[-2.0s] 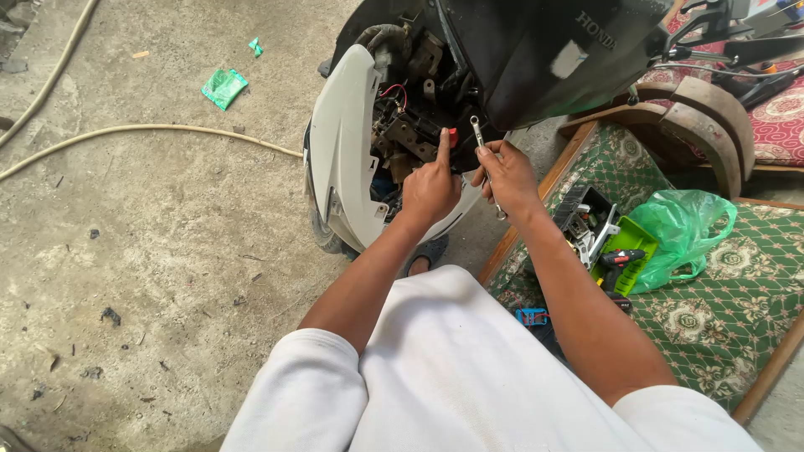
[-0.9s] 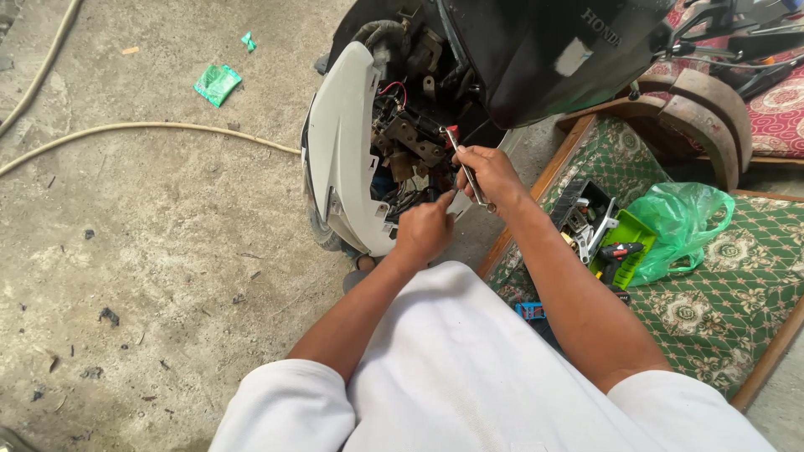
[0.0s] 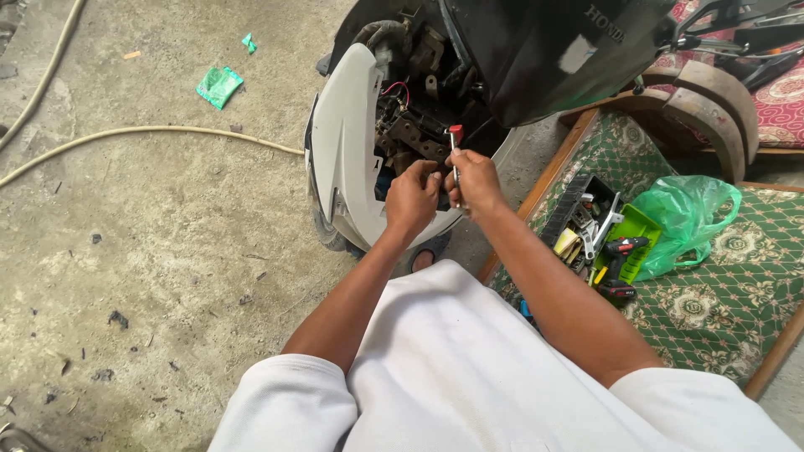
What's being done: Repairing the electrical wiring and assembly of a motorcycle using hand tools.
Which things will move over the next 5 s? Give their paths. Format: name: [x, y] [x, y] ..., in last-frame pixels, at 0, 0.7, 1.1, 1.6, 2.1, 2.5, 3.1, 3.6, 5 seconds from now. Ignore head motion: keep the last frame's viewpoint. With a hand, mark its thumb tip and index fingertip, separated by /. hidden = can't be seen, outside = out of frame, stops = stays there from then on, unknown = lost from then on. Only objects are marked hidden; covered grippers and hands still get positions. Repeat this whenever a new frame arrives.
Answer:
silver ring wrench: [455, 169] [451, 152] [473, 145] [478, 140] [481, 138] [474, 139] [461, 150] [463, 150] [472, 143]
left hand: [437, 173]/[434, 165] [431, 164]/[427, 155] [431, 164]/[427, 156] [428, 159]/[423, 151] [427, 161]/[422, 153] [435, 160]/[424, 133] [441, 158]/[426, 130] [441, 155]/[427, 123] [433, 125]/[437, 122]
right hand: [454, 150]/[447, 163] [447, 144]/[454, 159] [464, 142]/[474, 146] [472, 135]/[474, 143] [474, 133]/[476, 139] [469, 131]/[474, 141] [462, 141]/[457, 160] [460, 142]/[457, 158] [473, 136]/[465, 155]

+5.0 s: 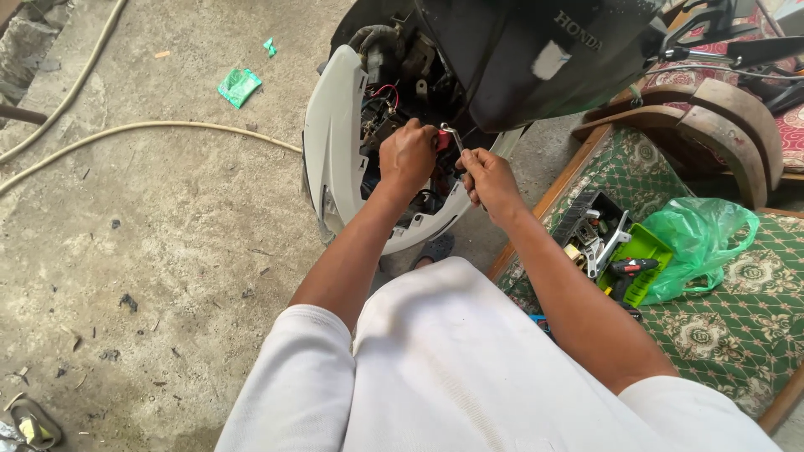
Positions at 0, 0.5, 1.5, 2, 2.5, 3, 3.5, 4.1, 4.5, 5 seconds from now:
silver ring wrench: [465, 158] [456, 131] [453, 132] [459, 125] [471, 166] [451, 180] [459, 175] [467, 183] [429, 188] [467, 157]
left hand: [430, 140]/[434, 137] [428, 141]/[435, 138] [429, 142]/[427, 137] [434, 133]/[430, 127] [453, 185]/[430, 140] [458, 193]/[456, 195] [465, 194]/[449, 165] [463, 197]/[443, 159] [458, 196]/[455, 188] [472, 197]/[436, 150]
right hand: [465, 151]/[458, 169] [441, 137]/[445, 135] [440, 137]/[445, 146] [441, 133]/[448, 141] [466, 147]/[455, 158] [447, 159]/[438, 170] [453, 162]/[451, 178] [458, 164]/[452, 179] [432, 163]/[424, 175] [462, 150]/[466, 162]

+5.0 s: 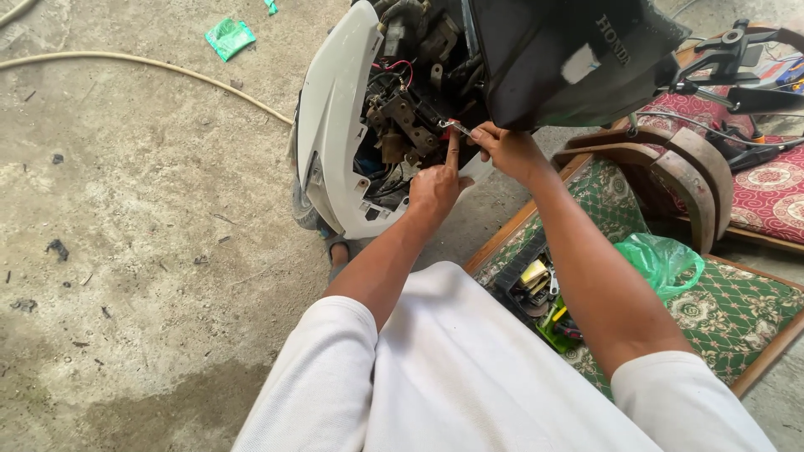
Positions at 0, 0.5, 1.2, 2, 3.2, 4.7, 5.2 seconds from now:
silver ring wrench: [477, 139] [461, 166] [479, 139] [454, 150] [448, 163] [450, 162] [470, 143]
left hand: [470, 184]/[447, 127] [452, 181]/[451, 162] [471, 185]/[450, 126] [457, 180]/[451, 160] [444, 181]/[443, 180] [454, 179]/[453, 177] [469, 185]/[447, 129]
right hand: [474, 131]/[474, 145] [460, 143]/[452, 157] [478, 129]/[478, 144] [456, 142]/[450, 155] [452, 141]/[444, 153] [454, 141]/[446, 154] [460, 133]/[470, 161]

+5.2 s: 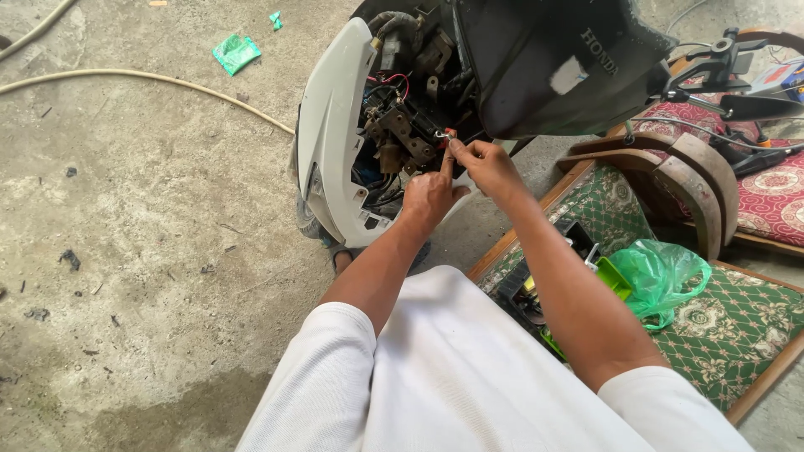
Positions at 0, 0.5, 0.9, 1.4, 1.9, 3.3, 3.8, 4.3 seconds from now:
silver ring wrench: [467, 152] [459, 176] [446, 171] [465, 150] [460, 163] [457, 139] [455, 132] [449, 136]
left hand: [469, 193]/[446, 139] [453, 188]/[449, 182] [456, 185]/[449, 164] [468, 192]/[451, 148] [459, 185]/[453, 180] [439, 209]/[448, 156] [433, 199]/[434, 186] [435, 196]/[439, 181]
right hand: [458, 143]/[468, 170] [452, 145]/[447, 161] [448, 146]/[440, 157] [468, 145]/[456, 150] [459, 138]/[450, 148] [444, 134]/[449, 132] [445, 131]/[451, 130] [443, 134]/[449, 136]

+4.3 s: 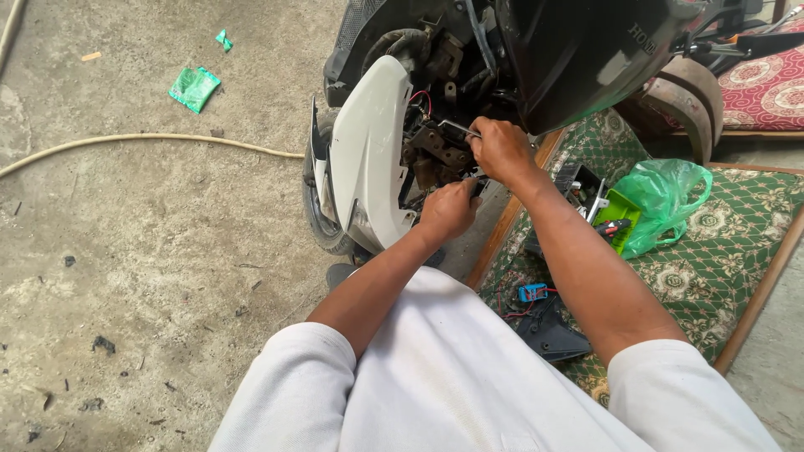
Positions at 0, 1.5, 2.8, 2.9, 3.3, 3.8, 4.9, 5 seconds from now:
silver ring wrench: [476, 136] [446, 184] [454, 188] stops
left hand: [478, 201]/[475, 183] [444, 155]/[453, 172] [457, 160]/[462, 179] stops

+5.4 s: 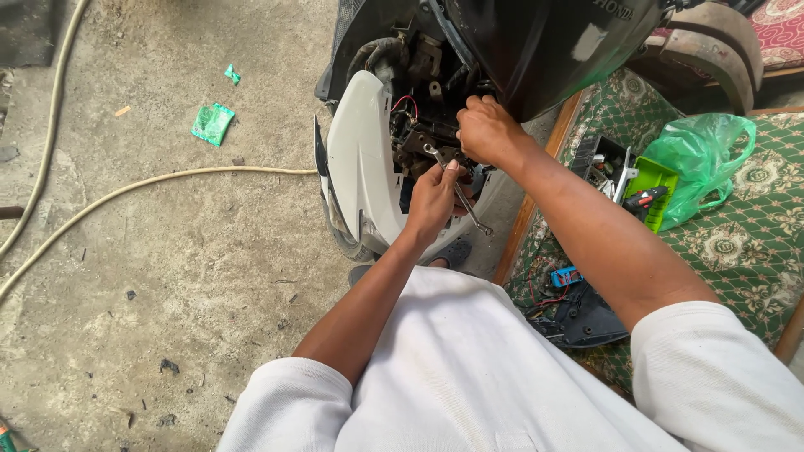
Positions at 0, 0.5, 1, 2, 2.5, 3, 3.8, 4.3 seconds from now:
silver ring wrench: [456, 190] [456, 185] [455, 176] [449, 176] [451, 181] [490, 158] [599, 198] [574, 202]
left hand: [454, 161]/[466, 173] [453, 158]/[466, 170] [455, 153]/[468, 160] [442, 151]/[460, 153] [445, 157]/[460, 160] [499, 149]/[506, 149] [605, 202]/[592, 188] [627, 202]/[610, 195]
right hand: [463, 134]/[466, 127] [470, 132]/[467, 128] [463, 137]/[469, 127] [460, 133]/[464, 125] [464, 130]/[462, 123] [505, 190]/[515, 176] [595, 205]/[597, 203] [572, 206]/[572, 205]

